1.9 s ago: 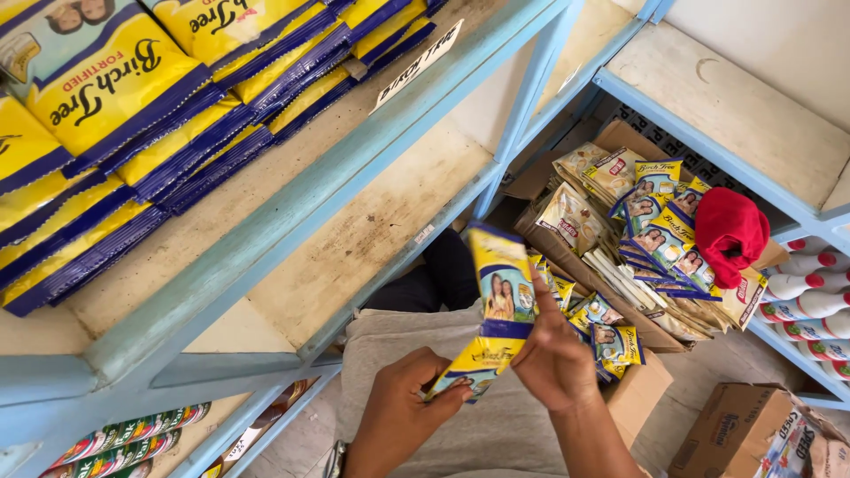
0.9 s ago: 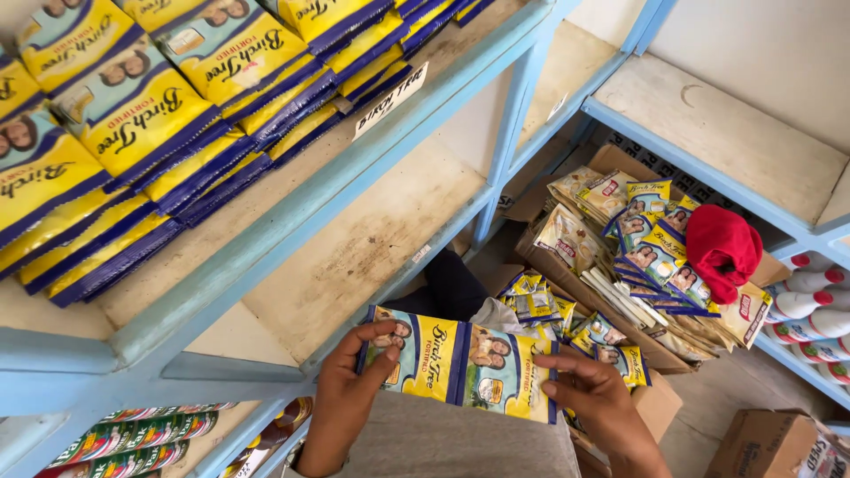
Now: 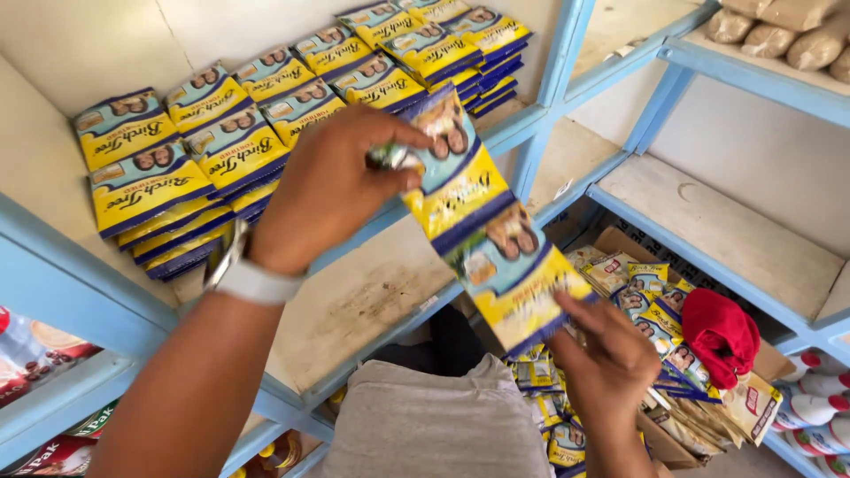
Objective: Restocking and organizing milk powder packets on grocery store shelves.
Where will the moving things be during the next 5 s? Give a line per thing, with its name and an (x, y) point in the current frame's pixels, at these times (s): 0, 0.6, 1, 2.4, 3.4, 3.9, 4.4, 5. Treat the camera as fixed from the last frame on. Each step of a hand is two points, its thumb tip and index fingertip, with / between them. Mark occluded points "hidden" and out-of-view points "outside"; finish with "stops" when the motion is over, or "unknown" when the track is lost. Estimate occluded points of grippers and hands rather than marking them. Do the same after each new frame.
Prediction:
yellow Birch Tree twin sachet: (475, 223) (391, 81) (373, 59) (365, 58) hidden hidden hidden hidden
yellow Birch Tree twin sachet: hidden hidden hidden hidden hidden hidden (558, 384) (540, 347)
left hand: (414, 182)/(426, 144) (345, 51)/(341, 30) (325, 34)/(328, 10) (376, 24)/(353, 8) (559, 385)/(566, 379) (562, 376)/(570, 369) (563, 377)/(569, 370) (543, 347)/(546, 330)
right hand: (552, 327)/(565, 293) (455, 137)/(460, 100) (420, 110)/(427, 74) (408, 104)/(383, 56) (575, 396)/(576, 386) (544, 401)/(557, 399) (558, 392)/(562, 394) (543, 403)/(555, 387)

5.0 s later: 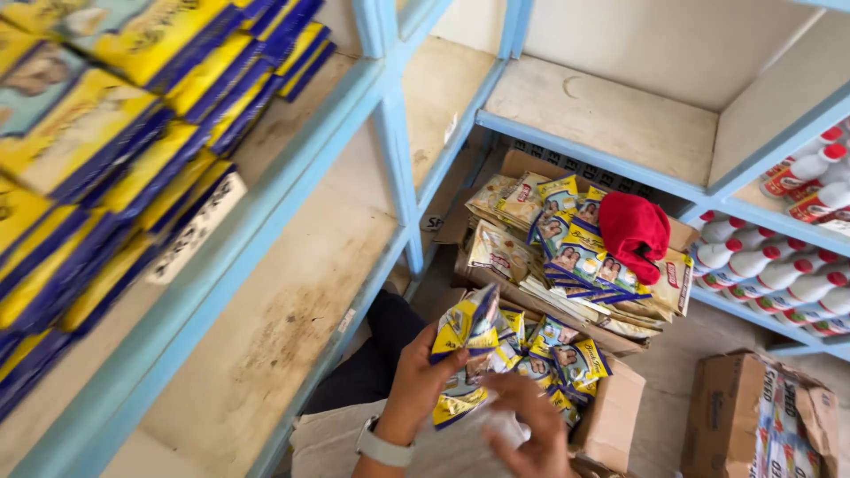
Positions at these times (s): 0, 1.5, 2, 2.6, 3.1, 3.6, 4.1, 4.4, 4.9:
yellow Birch Tree twin sachet: (465, 352) (362, 414) (383, 427) (354, 427) (373, 428) (366, 424) (355, 412) (344, 401) (347, 396)
left hand: (467, 353)/(466, 327) (374, 432)/(364, 398) (389, 447)/(379, 410) (326, 424)/(331, 402) (377, 442)/(365, 412) (358, 427)/(352, 398) (338, 431)/(339, 408) (354, 439)/(321, 385) (359, 466)/(315, 380)
right hand: (484, 423)/(491, 403) (399, 402)/(399, 378) (397, 388)/(395, 372) (383, 422)/(381, 407) (393, 389)/(391, 385) (390, 404)/(387, 397) (375, 420)/(368, 413) (363, 457)/(363, 390) (382, 456)/(371, 389)

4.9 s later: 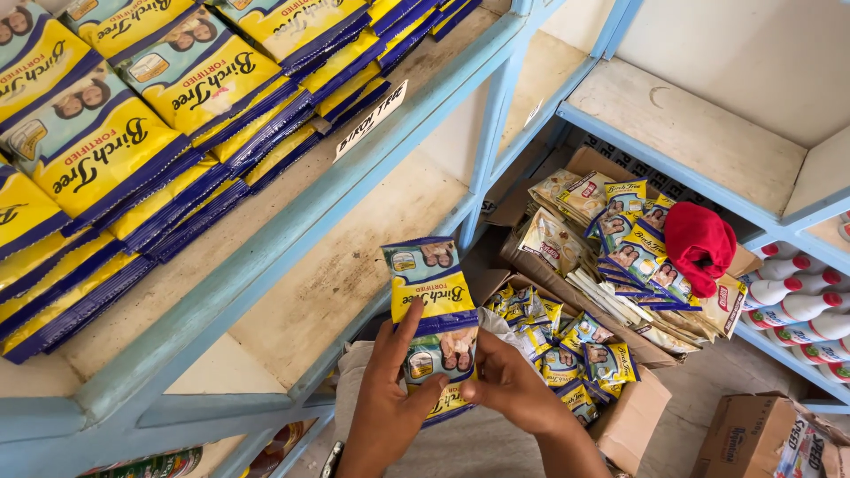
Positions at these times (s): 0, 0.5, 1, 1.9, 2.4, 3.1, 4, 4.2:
yellow Birch Tree twin sachet: (437, 325) (465, 338) (470, 332) (412, 333) (401, 264) (187, 6) (195, 16) (198, 14)
left hand: (444, 385)/(419, 301) (465, 414)/(473, 353) (455, 428)/(469, 369) (375, 344)/(368, 282) (346, 267)/(325, 181) (146, 6)/outside outside outside
right hand: (459, 385)/(452, 328) (493, 316)/(453, 316) (504, 308)/(460, 310) (447, 398)/(434, 366) (476, 315)/(453, 293) (295, 86)/(284, 89) (251, 94)/(255, 64) (243, 105)/(246, 60)

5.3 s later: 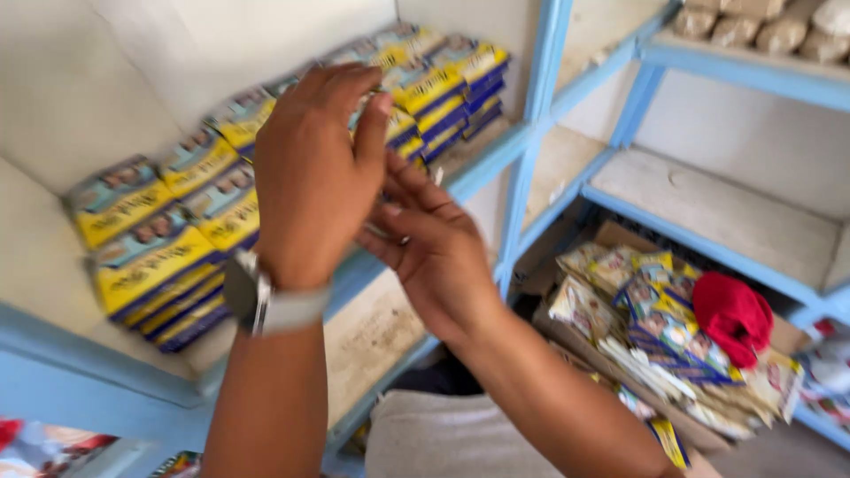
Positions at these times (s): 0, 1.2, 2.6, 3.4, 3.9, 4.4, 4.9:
yellow Birch Tree twin sachet: hidden hidden (504, 422) (450, 391) (418, 379) (415, 379) (454, 397)
left hand: (386, 109)/(377, 88) (547, 396)/(553, 389) (486, 407)/(488, 413) (440, 392)/(417, 354) (406, 378)/(371, 344) (402, 381)/(364, 347) (445, 396)/(420, 355)
right hand: (397, 217)/(388, 164) (583, 405)/(584, 408) (519, 405)/(515, 400) (463, 438)/(462, 418) (482, 449)/(488, 436) (494, 455)/(496, 459) (464, 469)/(461, 426)

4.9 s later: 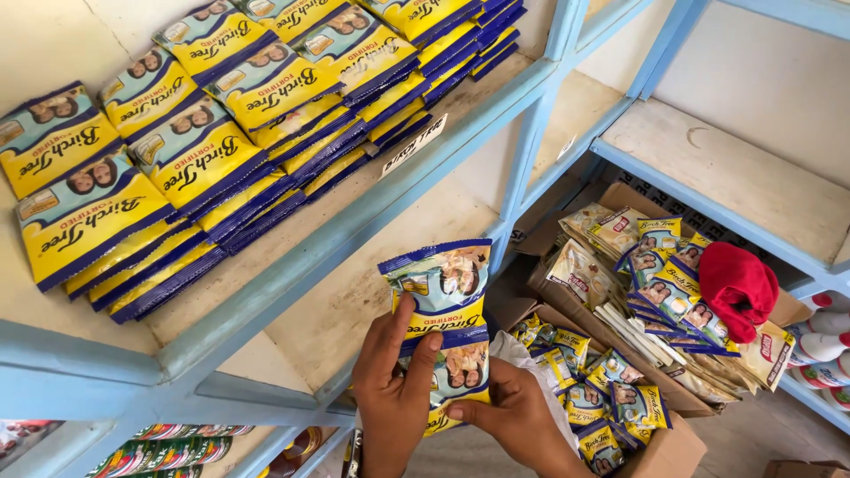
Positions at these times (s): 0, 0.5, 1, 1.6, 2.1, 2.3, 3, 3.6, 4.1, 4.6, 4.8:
yellow Birch Tree twin sachet: (445, 340) (480, 343) (442, 352) (392, 321) (200, 66) (177, 16) (177, 114) (187, 120) (184, 105) stops
left hand: (435, 339)/(409, 297) (473, 398)/(466, 340) (448, 390)/(449, 359) (389, 314)/(363, 245) (140, 21)/outside outside (127, 58)/(102, 59) (206, 23)/(163, 28) outside (654, 295)/(658, 265) (591, 322)/(599, 310)
right hand: (452, 410)/(451, 368) (506, 322)/(539, 295) (470, 347)/(468, 334) (442, 392)/(451, 329) (358, 214)/(347, 208) (311, 160)/(314, 165) (238, 165)/(245, 169) (245, 175)/(238, 154) (267, 179)/(254, 161) (478, 255)/(458, 248) (560, 296)/(545, 281)

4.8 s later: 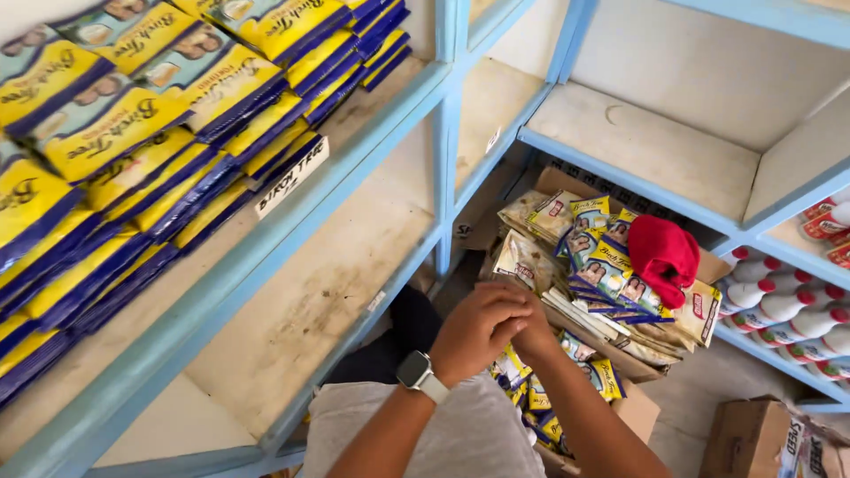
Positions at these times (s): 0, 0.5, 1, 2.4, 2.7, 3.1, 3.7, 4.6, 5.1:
yellow Birch Tree twin sachet: hidden hidden hidden (526, 376) (505, 374) (473, 386) (455, 403) (421, 401) (412, 401)
left hand: (524, 325)/(531, 311) (499, 347)/(503, 337) (502, 343)/(505, 335) (480, 323)/(518, 331) (478, 376)/(485, 348) (445, 407)/(446, 371) (454, 435)/(456, 424) (409, 426)/(417, 392) (400, 419)/(394, 379)
right hand: (497, 298)/(482, 285) (513, 348)/(511, 344) (484, 352)/(494, 352) (546, 417)/(518, 386) (517, 424)/(506, 390) (479, 373)/(484, 355) (491, 339)/(486, 334) (465, 369)/(452, 342) (443, 414)/(441, 402)

